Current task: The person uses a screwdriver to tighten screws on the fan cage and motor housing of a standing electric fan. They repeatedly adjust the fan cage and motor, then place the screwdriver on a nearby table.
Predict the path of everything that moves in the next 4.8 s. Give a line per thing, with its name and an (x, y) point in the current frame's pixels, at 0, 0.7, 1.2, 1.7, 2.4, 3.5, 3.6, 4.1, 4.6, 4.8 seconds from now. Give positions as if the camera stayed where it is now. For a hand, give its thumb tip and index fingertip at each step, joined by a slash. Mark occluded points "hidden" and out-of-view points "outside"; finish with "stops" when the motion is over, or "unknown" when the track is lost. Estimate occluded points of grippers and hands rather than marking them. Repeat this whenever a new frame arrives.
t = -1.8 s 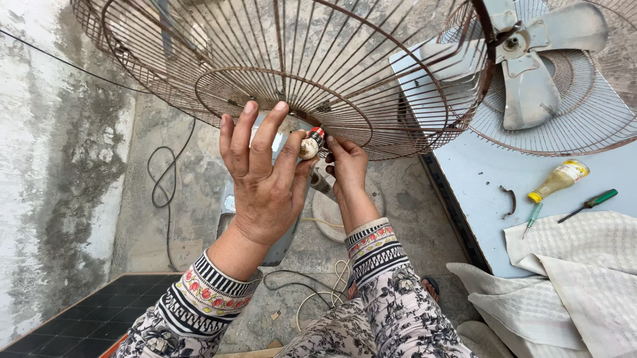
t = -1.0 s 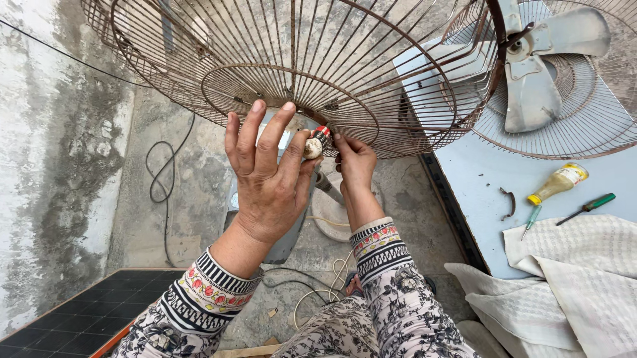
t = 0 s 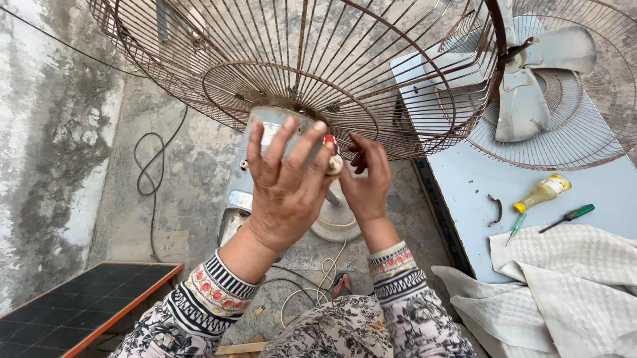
red and white striped screwdriver: (330, 149) (344, 142) (351, 137) (347, 130) (366, 133) (361, 130) stops
left hand: (335, 170)/(329, 147) (369, 170)/(361, 145) (381, 155)/(370, 148) (385, 149)/(373, 147) (386, 147)/(386, 153) (379, 144)/(386, 148) stops
right hand: (339, 157)/(351, 137) (355, 157)/(351, 136) (363, 159)/(362, 134) (364, 147)/(362, 127) (376, 144)/(378, 137) (375, 139)/(375, 132) stops

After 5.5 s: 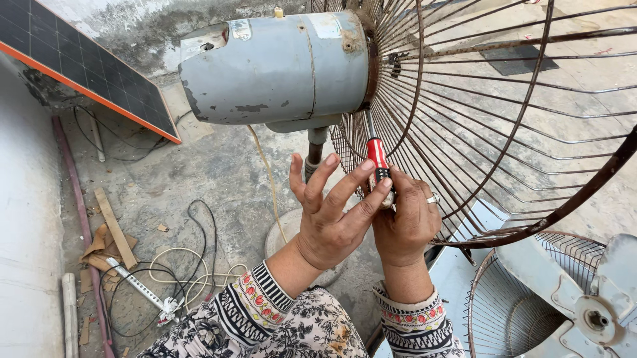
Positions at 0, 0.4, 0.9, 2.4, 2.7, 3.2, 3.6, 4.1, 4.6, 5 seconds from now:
left hand: (380, 196)/(393, 186) (377, 193)/(390, 183) (377, 199)/(383, 187) (385, 213)/(381, 187) (381, 200)/(392, 190) (383, 203)/(389, 192) (389, 208)/(390, 194) (390, 209)/(389, 193) (339, 111)/(356, 51) (335, 112)/(361, 14)
right hand: (379, 174)/(395, 167) (384, 178)/(391, 162) (386, 183)/(387, 162) (387, 186)/(396, 170) (383, 184)/(397, 170) (387, 188)/(398, 166) (385, 183)/(397, 165) (385, 184)/(397, 165) (388, 183)/(401, 166) (390, 181)/(407, 161)

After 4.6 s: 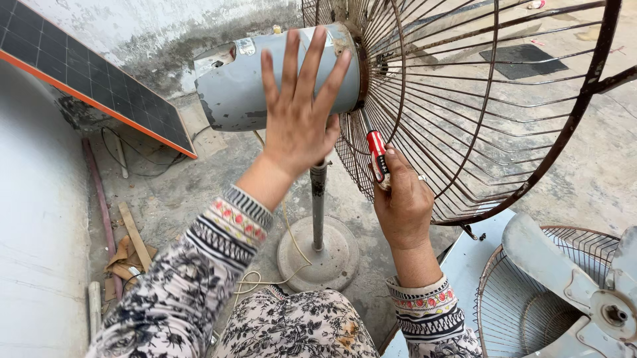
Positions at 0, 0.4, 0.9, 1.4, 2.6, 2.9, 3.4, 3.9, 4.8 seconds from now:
grey standing fan with rusty wire cage: (352, 69) (357, 65) (359, 63) (354, 65) (340, 62) stops
left hand: (332, 110)/(343, 55) (329, 114)/(345, 28) (321, 96)/(347, 30) (318, 99)/(344, 31) (357, 130)/(364, 96) (369, 127)/(370, 121) (369, 124)/(367, 126) stops
right hand: (381, 169)/(390, 150) (382, 166)/(394, 144) (377, 163)/(393, 141) (379, 160)/(388, 142) (367, 149)/(396, 140) (364, 152)/(390, 141) (372, 159)/(383, 142) (374, 156)/(394, 139) (377, 163)/(387, 144)

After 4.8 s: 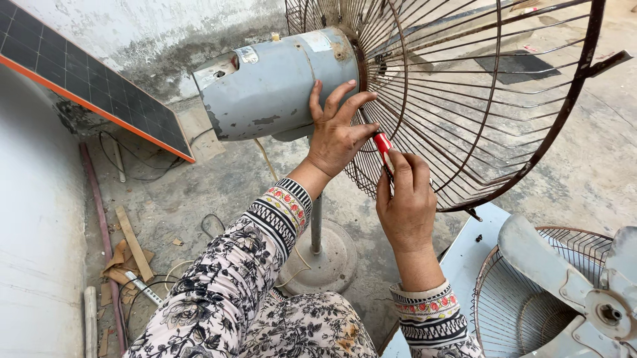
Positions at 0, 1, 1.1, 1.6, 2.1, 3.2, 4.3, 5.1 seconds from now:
red and white striped screwdriver: (383, 147) (384, 149) (386, 149) (385, 149) (384, 148) (395, 154) (395, 152) (398, 159)
grey standing fan with rusty wire cage: (350, 70) (350, 70) (350, 70) (350, 70) (350, 70) (363, 82) stops
left hand: (376, 135)/(376, 134) (374, 133)/(373, 137) (375, 132)/(374, 136) (375, 134)/(374, 138) (375, 135)/(375, 137) (356, 116)/(369, 39) (348, 116)/(376, 33) (346, 116)/(376, 37)
right hand: (385, 170)/(395, 152) (389, 172)/(399, 156) (389, 172)/(400, 155) (389, 172)/(400, 156) (389, 171)/(400, 156) (394, 175)/(416, 154) (391, 170)/(411, 157) (396, 178)/(414, 165)

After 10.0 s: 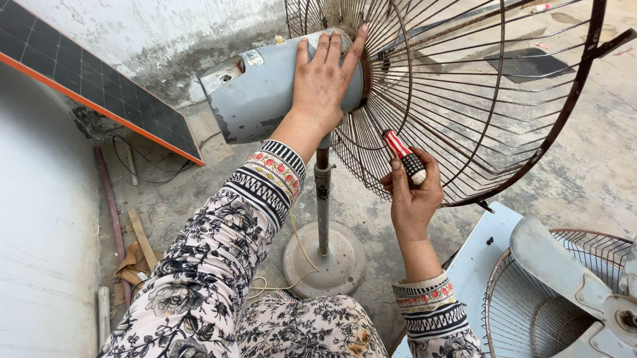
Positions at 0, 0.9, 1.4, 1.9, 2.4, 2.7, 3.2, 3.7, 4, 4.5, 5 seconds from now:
red and white striped screwdriver: (397, 146) (393, 145) (394, 150) (394, 148) (391, 150) (391, 148) (398, 142) (393, 147) (400, 154) (373, 138) (323, 100)
grey standing fan with rusty wire cage: (356, 73) (357, 69) (356, 70) (356, 73) (355, 75) (357, 74) (357, 74) (356, 76) (353, 72) (337, 71) (304, 103)
left hand: (335, 105)/(363, 27) (335, 104)/(364, 25) (335, 103)/(365, 28) (336, 106)/(364, 29) (335, 108)/(363, 33) (335, 107)/(364, 32) (337, 110)/(362, 31) (334, 106)/(363, 35) (337, 99)/(363, 42) (343, 143)/(352, 144) (319, 135)/(328, 117)
right hand: (396, 160)/(408, 152) (399, 158)/(404, 156) (398, 165)/(411, 156) (396, 167)/(409, 151) (391, 168)/(404, 155) (388, 166)/(405, 153) (408, 150)/(412, 146) (397, 159)/(403, 150) (403, 165)/(416, 155) (362, 138)/(391, 124) (323, 99)/(340, 82)

